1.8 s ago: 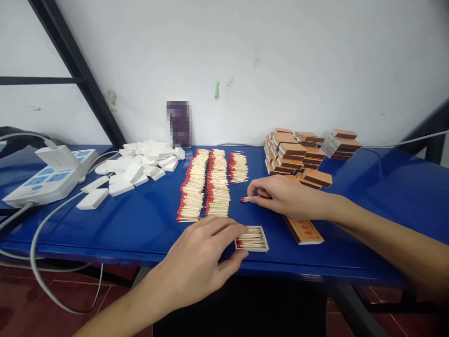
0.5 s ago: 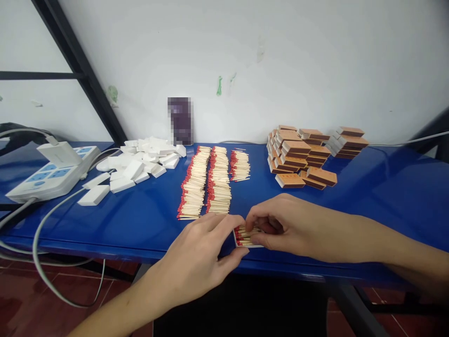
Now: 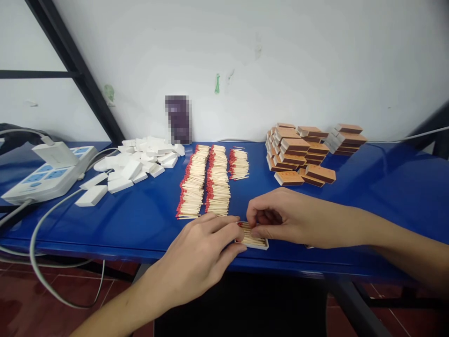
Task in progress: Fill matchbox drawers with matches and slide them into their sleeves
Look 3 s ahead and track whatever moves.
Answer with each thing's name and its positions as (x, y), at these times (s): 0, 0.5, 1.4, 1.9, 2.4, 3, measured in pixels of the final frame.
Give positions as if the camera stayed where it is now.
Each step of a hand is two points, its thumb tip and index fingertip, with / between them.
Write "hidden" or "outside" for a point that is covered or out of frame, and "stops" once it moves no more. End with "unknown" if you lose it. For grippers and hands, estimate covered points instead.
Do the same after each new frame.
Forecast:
white matchbox drawer: (252, 236) (249, 231) (250, 231) (250, 230) (236, 233) hidden
orange matchbox sleeve: (310, 232) (310, 232) (278, 231) (275, 225) (256, 228) (252, 247)
left hand: (242, 244)/(242, 247) (242, 245)/(247, 224) (243, 245)/(247, 230) (243, 247)/(248, 234) (241, 249)/(248, 210) (255, 290)/(232, 246)
right hand: (250, 234)/(258, 238) (282, 225)/(295, 210) (282, 247)/(264, 222) (280, 240)/(264, 217) (256, 249)/(239, 220) (253, 269)/(239, 252)

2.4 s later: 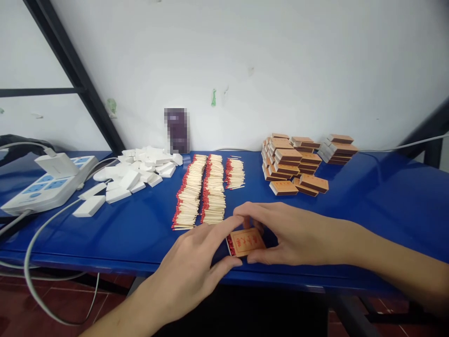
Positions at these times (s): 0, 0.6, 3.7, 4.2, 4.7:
orange matchbox sleeve: (248, 242) (239, 263) hidden hidden hidden
left hand: (236, 262)/(242, 222) (250, 305)/(227, 258) (153, 173)/(153, 164) (157, 180)/(155, 183) unknown
right hand: (251, 262)/(234, 231) (247, 283)/(234, 264) (310, 198)/(291, 191) (257, 190)/(249, 190) (239, 192)/(235, 197)

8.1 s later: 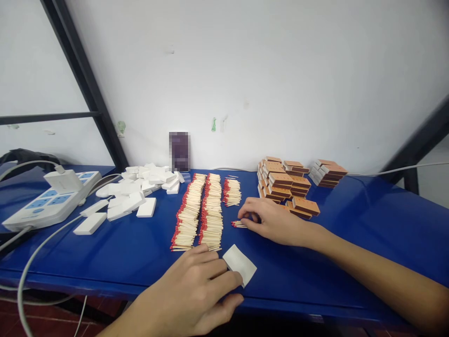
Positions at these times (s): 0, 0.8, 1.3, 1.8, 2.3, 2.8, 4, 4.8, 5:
right hand: (242, 219)/(241, 222) (248, 228)/(230, 224) (250, 227)/(232, 223) (242, 226)/(232, 223) (237, 204)/(233, 209) stops

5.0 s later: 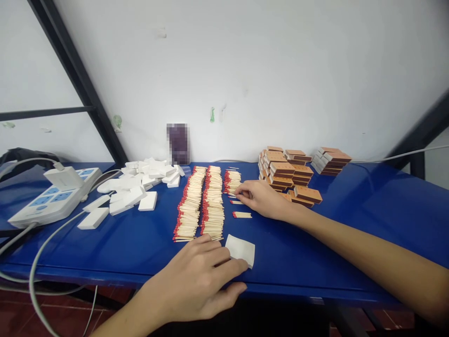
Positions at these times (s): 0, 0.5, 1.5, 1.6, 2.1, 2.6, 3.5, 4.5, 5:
small bunch of red-tipped matches: (242, 214) (242, 214) (242, 214) (242, 214) (243, 218) (243, 218) (242, 214) (238, 251) (239, 255)
left hand: (242, 282)/(248, 269) (241, 282)/(247, 269) (243, 282)/(248, 269) (243, 282)/(248, 268) (243, 282)/(249, 269) (242, 283)/(249, 267) (226, 247)/(232, 239) (232, 259)/(238, 248) (236, 263)/(241, 256)
right hand: (238, 196)/(236, 200) (241, 196)/(239, 201) (243, 198)/(241, 203) (242, 199)/(241, 204) (248, 210)/(246, 214) (245, 222)/(240, 212) (239, 215)/(239, 219) (240, 254)/(241, 257) (241, 259)/(240, 261)

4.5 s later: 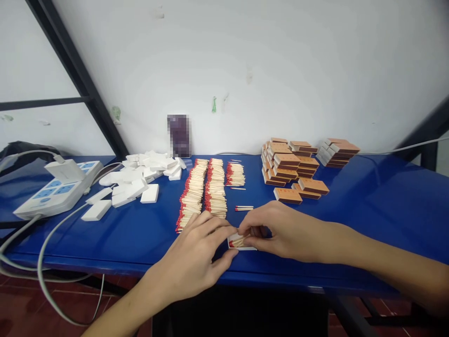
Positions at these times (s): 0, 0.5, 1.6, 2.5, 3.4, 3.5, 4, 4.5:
white matchbox drawer: (243, 242) (244, 242) (245, 240) (242, 238) (249, 248) stops
small bunch of red-tipped matches: (240, 242) (241, 246) (244, 242) (240, 243) (249, 254) stops
left hand: (235, 249)/(240, 239) (239, 254)/(244, 247) (237, 254)/(240, 228) (234, 249)/(246, 235) (241, 259)/(245, 252) stops
right hand: (243, 244)/(244, 247) (243, 249)/(243, 252) (258, 229)/(261, 230) (252, 243)/(248, 251) (241, 189)/(243, 196) (240, 189)/(241, 194) (239, 189)/(235, 185) (240, 191)/(238, 193)

